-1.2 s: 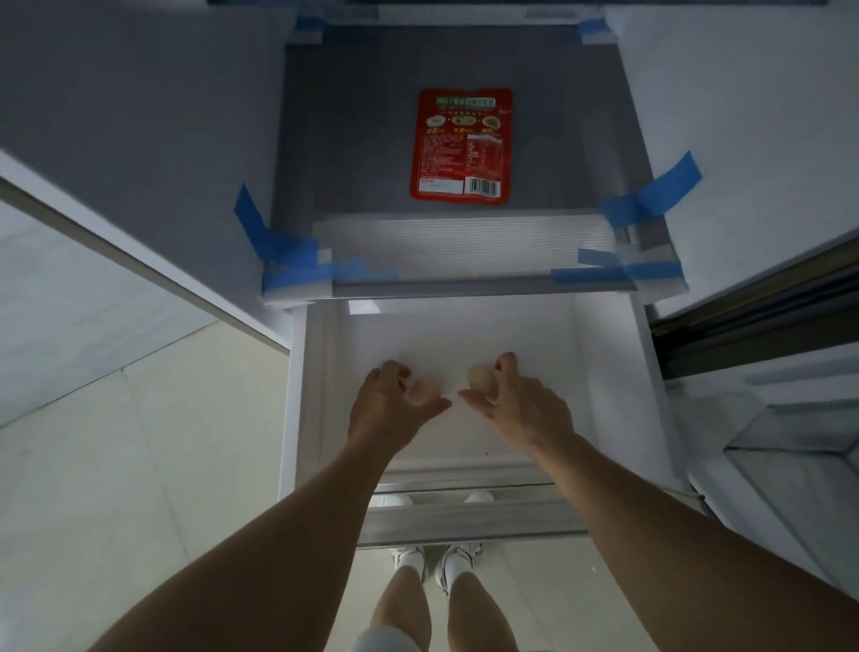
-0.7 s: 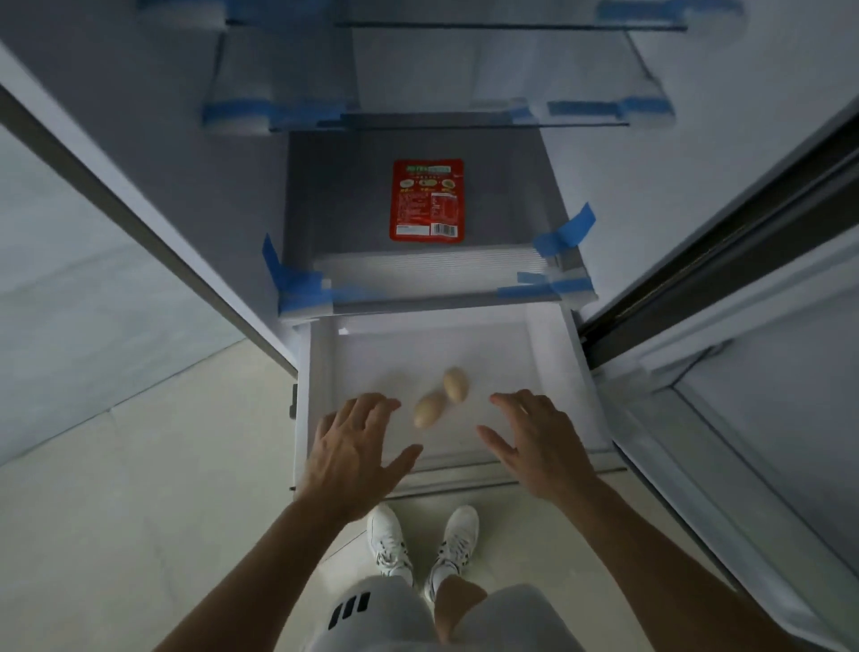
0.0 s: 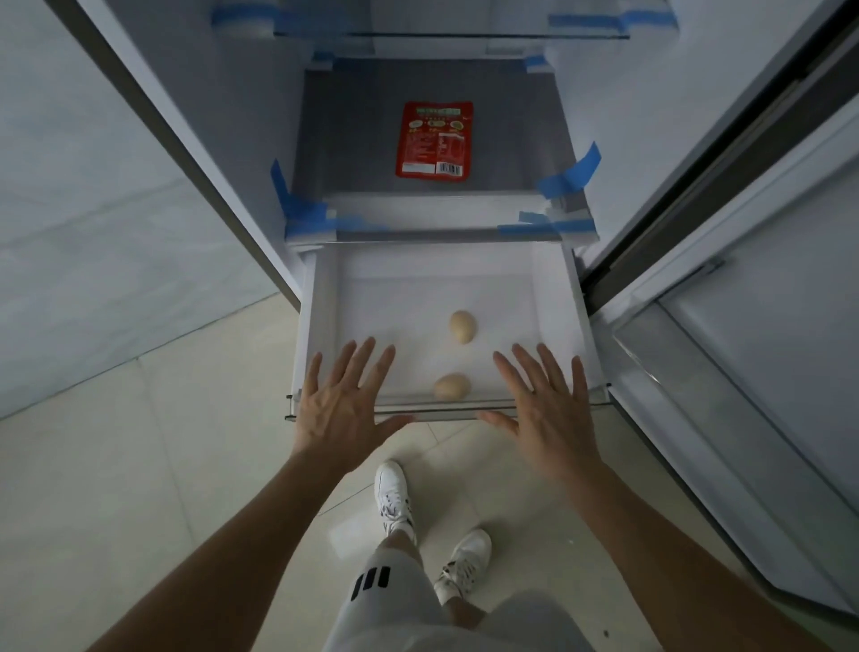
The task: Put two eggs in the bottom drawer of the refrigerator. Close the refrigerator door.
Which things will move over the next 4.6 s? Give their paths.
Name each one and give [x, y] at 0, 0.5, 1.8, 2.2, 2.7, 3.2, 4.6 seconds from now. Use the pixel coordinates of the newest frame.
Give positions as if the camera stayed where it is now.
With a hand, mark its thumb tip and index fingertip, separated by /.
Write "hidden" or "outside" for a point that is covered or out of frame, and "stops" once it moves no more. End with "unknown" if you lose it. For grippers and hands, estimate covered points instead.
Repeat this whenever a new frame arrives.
white plastic refrigerator drawer: [443, 329] [443, 329] [443, 227] [445, 228] [469, 216] stops
left hand: [414, 413]/[388, 349] [412, 415]/[392, 349] [394, 255]/[392, 195] [393, 241]/[389, 188] [412, 221]/[405, 171] [591, 223]/[613, 132] outside
right hand: [482, 412]/[503, 370] [480, 408]/[500, 349] [463, 259]/[486, 207] [461, 248]/[487, 197] [466, 243]/[483, 179] [663, 282]/[731, 190] unknown

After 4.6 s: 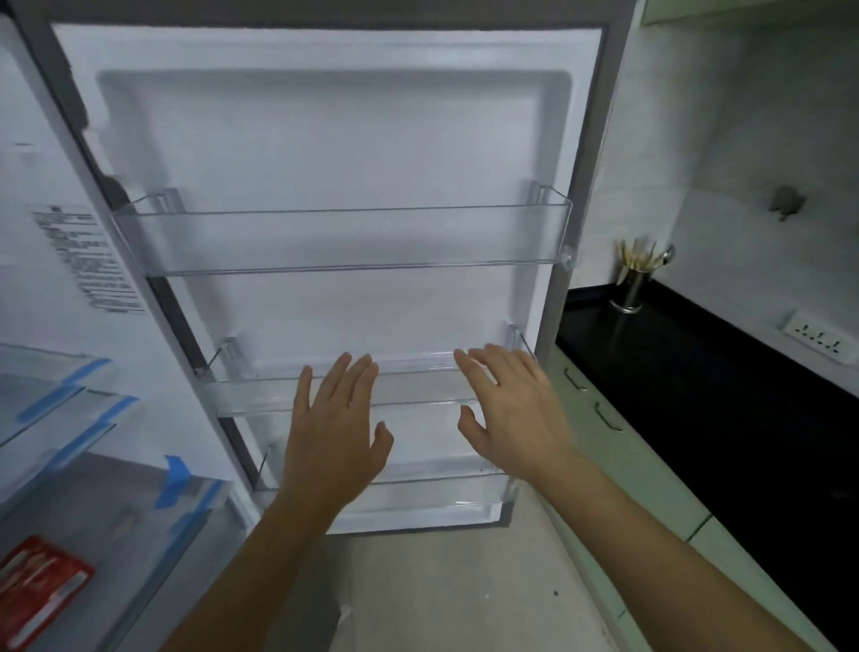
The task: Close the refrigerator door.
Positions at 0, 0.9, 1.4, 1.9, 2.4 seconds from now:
dark gray refrigerator door: [360, 276] [345, 421] [202, 536] outside outside
left hand: [387, 426]/[373, 372] outside/[387, 602] outside unknown
right hand: [473, 410]/[467, 359] [563, 632]/[634, 482] unknown

